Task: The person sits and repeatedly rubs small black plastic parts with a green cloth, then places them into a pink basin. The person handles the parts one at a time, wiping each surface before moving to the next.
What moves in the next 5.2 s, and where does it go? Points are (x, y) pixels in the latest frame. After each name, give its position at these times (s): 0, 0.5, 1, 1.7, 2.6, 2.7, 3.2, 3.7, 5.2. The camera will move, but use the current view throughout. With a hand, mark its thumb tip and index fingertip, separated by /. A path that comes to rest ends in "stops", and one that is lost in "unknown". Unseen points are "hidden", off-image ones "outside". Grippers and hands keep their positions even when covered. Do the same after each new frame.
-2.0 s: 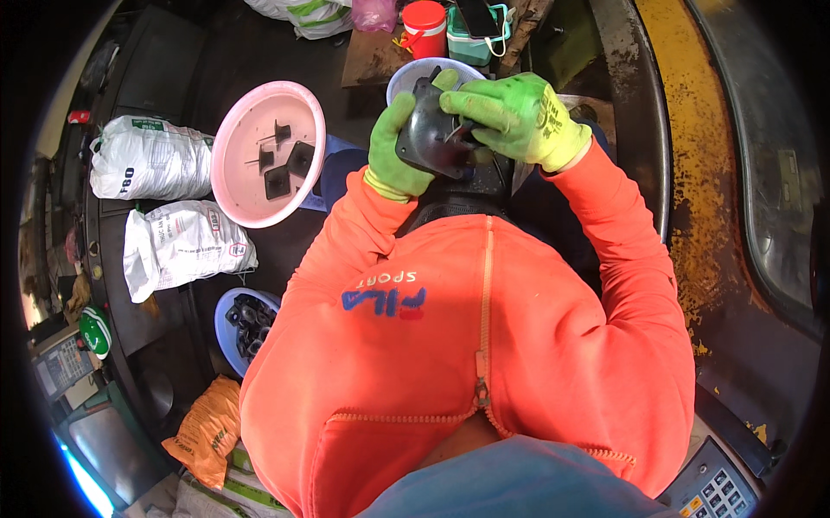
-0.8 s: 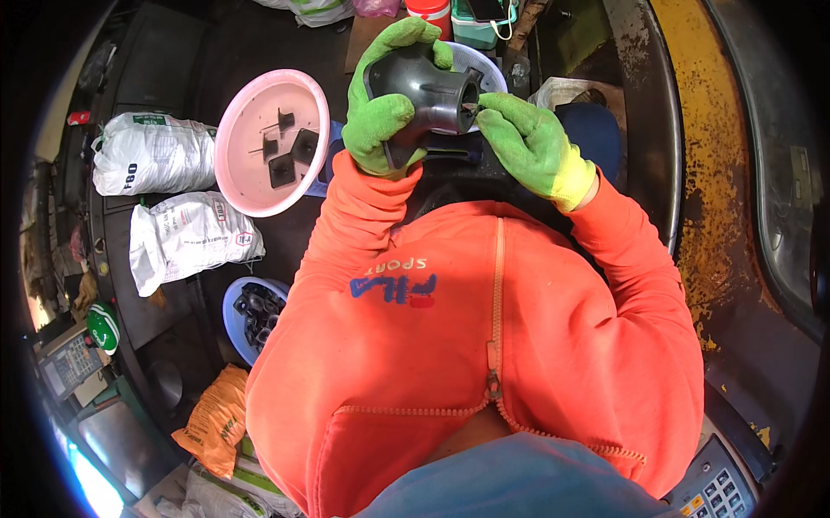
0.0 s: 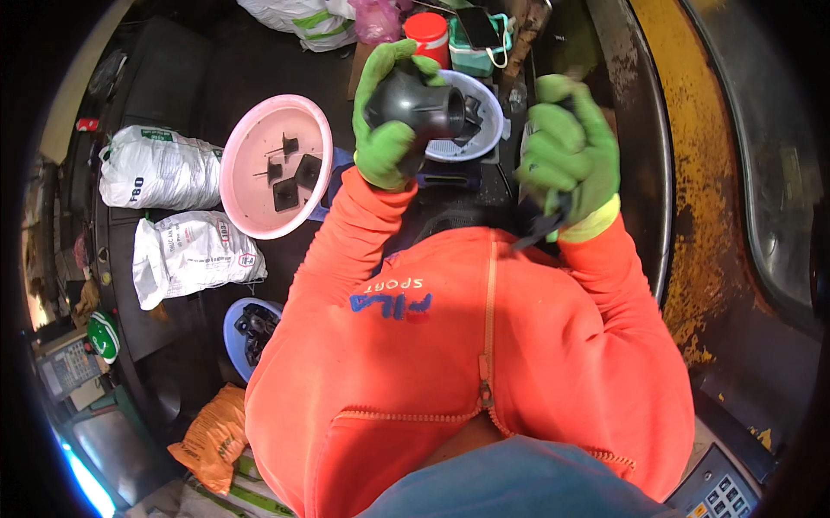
black plastic horn with square flange: (415, 110) (393, 117) (356, 141) (265, 325) hidden hidden hidden hidden hidden
trimming knife with black and green handle: (550, 210) (513, 153) (505, 151) (518, 157) (429, 152) (421, 152) (435, 177) (429, 178) hidden
left hand: (407, 134)/(402, 47) (330, 103)/(388, 64) (335, 143)/(328, 129) (266, 321)/(263, 330) (445, 155)/(449, 163) (441, 150)/(441, 160) (439, 154)/(445, 159) (436, 156)/(444, 160) (406, 96)/(414, 96)
right hand: (575, 84)/(571, 93) (513, 117)/(501, 116) (499, 121)/(486, 119) (508, 121)/(495, 127) (512, 115)/(514, 88) (491, 121)/(485, 99) (781, 352)/(804, 343) (723, 253)/(725, 244) unknown

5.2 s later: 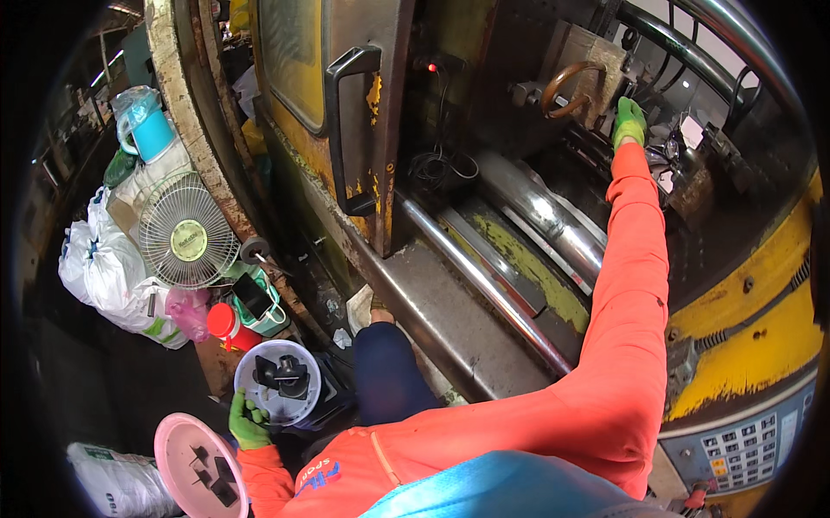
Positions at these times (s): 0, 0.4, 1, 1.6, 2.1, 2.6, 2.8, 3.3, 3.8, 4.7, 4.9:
black plastic horn with sprue: hidden hidden (642, 99) (242, 347) (219, 480) (205, 496) stops
trimming knife with black and green handle: hidden hidden hidden (238, 324) hidden hidden hidden hidden hidden (294, 439) (294, 435)
yellow sliding machine door with window: (318, 84) (318, 84) (318, 84) (318, 84) (301, 94) (300, 92) (308, 118) (319, 219) (327, 327) (280, 361) (280, 361)
left hand: (236, 393)/(241, 388) (241, 379)/(249, 374) (227, 395)/(236, 389) (258, 325)/(271, 335) (222, 488)/(223, 485) (208, 478)/(207, 477) (198, 449)/(201, 439) (217, 417)/(226, 409) (261, 397)/(271, 394) (291, 420)/(299, 421) (299, 422)/(305, 427)
right hand: (623, 97)/(622, 97) (623, 92)/(624, 99) (653, 101)/(650, 104) (312, 328)/(287, 326) (348, 126)/(383, 98) (348, 153)/(359, 141) (364, 163)/(387, 146) (477, 233)/(531, 217) (592, 372)/(667, 430) (628, 330)/(663, 325) (604, 278)/(637, 268)

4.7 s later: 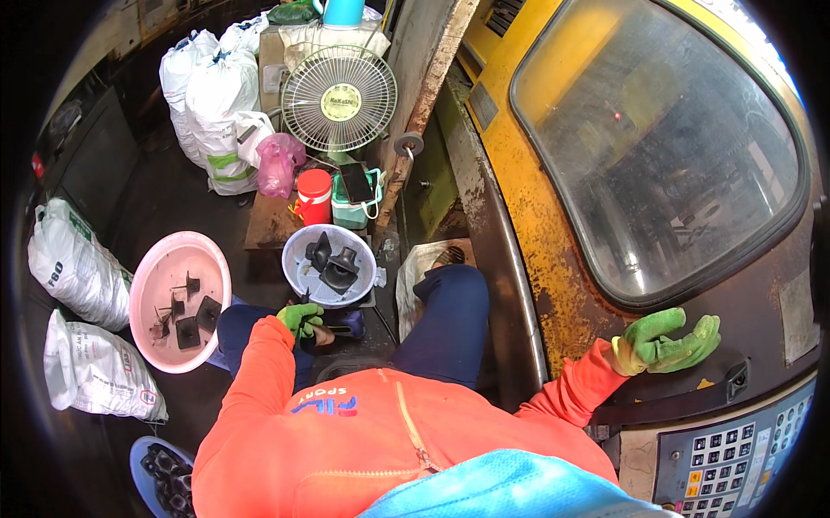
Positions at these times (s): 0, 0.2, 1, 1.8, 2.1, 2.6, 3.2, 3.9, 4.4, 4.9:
black plastic horn with square flange: (319, 251) (319, 251) (319, 251) (319, 251) (319, 251) (319, 251) (319, 251) (327, 240) (376, 213) (369, 221)
trimming knife with black and green handle: (303, 325) (305, 321) (306, 319) (305, 319) (305, 316) (306, 319) (365, 259) (384, 239) (401, 238) hidden
left hand: (314, 305)/(321, 312) (321, 312)/(322, 321) (318, 313)/(316, 322) (316, 312)/(315, 321) (318, 314)/(317, 325) (321, 314)/(321, 325) (366, 286)/(372, 279) (325, 239)/(321, 232) (381, 233)/(365, 195) (382, 230)/(368, 203)
right hand: (688, 315)/(709, 314) (681, 286)/(704, 280) (674, 279)/(696, 271) (672, 274)/(697, 267) (670, 273)/(694, 266) (670, 275)/(694, 271) (378, 251)/(368, 245) (371, 225)/(372, 227) (397, 206)/(387, 206) (367, 239)/(371, 214)

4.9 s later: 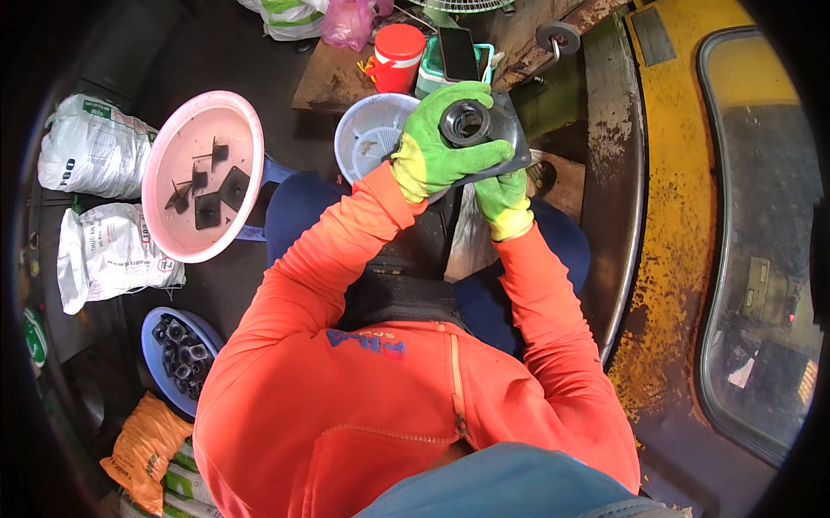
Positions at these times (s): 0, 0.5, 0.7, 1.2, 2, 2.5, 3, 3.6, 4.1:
black plastic horn with square flange: (482, 133) (472, 159) (469, 180) (490, 145) (464, 183) (480, 148) (469, 176) (471, 189) (478, 170)
left hand: (498, 153)/(488, 104) (484, 185)/(494, 138) (466, 212)/(491, 171) (479, 172)/(491, 107) (464, 214)/(488, 173) (479, 176)/(489, 117) (475, 195)/(487, 153) (454, 218)/(497, 164) (480, 192)/(490, 146)
right hand: (467, 151)/(483, 116) (443, 173)/(446, 133) (445, 205)/(440, 161) (455, 160)/(466, 129) (446, 205)/(442, 165) (445, 169)/(452, 133) (436, 209)/(437, 155) (433, 198)/(436, 159) (448, 173)/(451, 142)

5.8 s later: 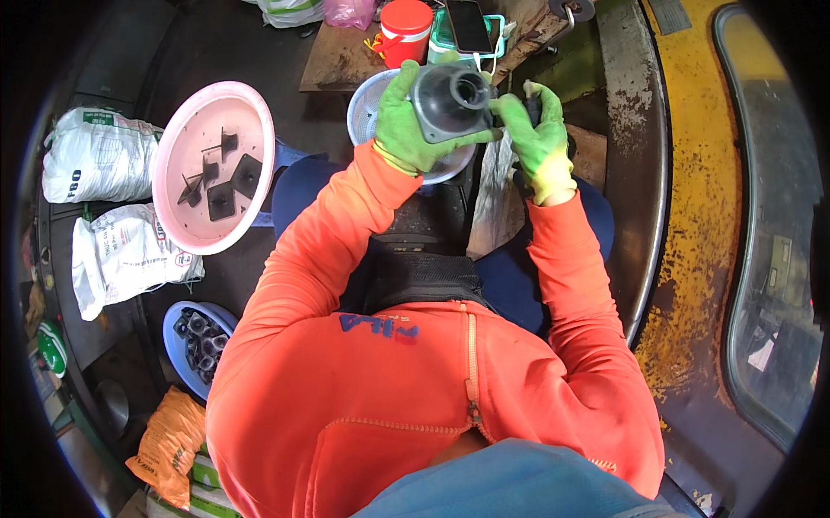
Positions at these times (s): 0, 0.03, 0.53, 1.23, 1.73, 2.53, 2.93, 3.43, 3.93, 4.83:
black plastic horn with square flange: (453, 100) (450, 99) (440, 107) (440, 87) (444, 86) (442, 109) (438, 109) (440, 102) (448, 118) (240, 258)
trimming knife with black and green handle: (530, 119) (527, 125) (489, 114) (471, 130) (514, 144) (490, 114) (478, 120) (469, 130) (498, 193) (488, 114)
left hand: (408, 66)/(462, 61) (409, 66)/(460, 62) (427, 79)/(459, 72) (436, 103)/(440, 41) (457, 125)/(430, 32) (432, 84)/(474, 72) (422, 91)/(464, 57) (429, 113)/(455, 42) (460, 143)/(454, 56) (210, 271)/(221, 247)
right hand: (509, 99)/(513, 89) (509, 102)/(511, 91) (490, 124)/(487, 101) (470, 126)/(451, 129) (508, 106)/(487, 106) (493, 126)/(491, 107) (475, 134)/(473, 114) (468, 138)/(452, 140) (485, 140)/(459, 158) (496, 83)/(466, 71)

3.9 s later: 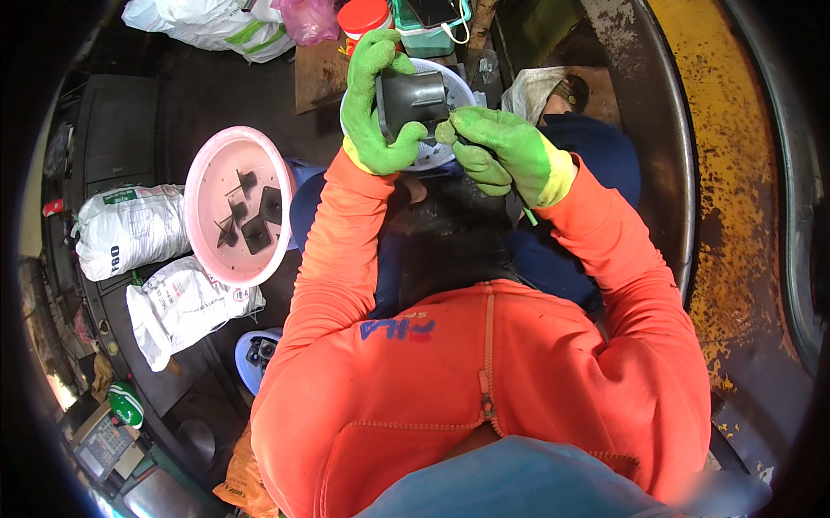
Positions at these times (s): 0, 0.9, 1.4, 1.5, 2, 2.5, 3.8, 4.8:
black plastic horn with square flange: (410, 104) (285, 285) hidden hidden hidden hidden hidden hidden
black plastic horn with square flange: (425, 123) (425, 123) (425, 123) (425, 123) (430, 100) (449, 53) (447, 89) (449, 132)
trimming knife with black and green handle: (493, 162) (465, 84) (471, 64) (491, 43) (485, 58) hidden hidden hidden
left hand: (431, 124)/(391, 43) (260, 304)/(265, 280) (230, 303)/(232, 292) (232, 235)/(228, 217) (453, 99)/(428, 86) (464, 71)/(425, 23) (451, 133)/(462, 46) (470, 160)/(480, 117)
right hand: (460, 112)/(442, 139) (459, 50)/(427, 49) (467, 42)/(431, 18) (479, 20)/outside (487, 55)/(487, 35) (503, 75)/(492, 54) (438, 127)/(424, 79) (460, 176)/(430, 124)

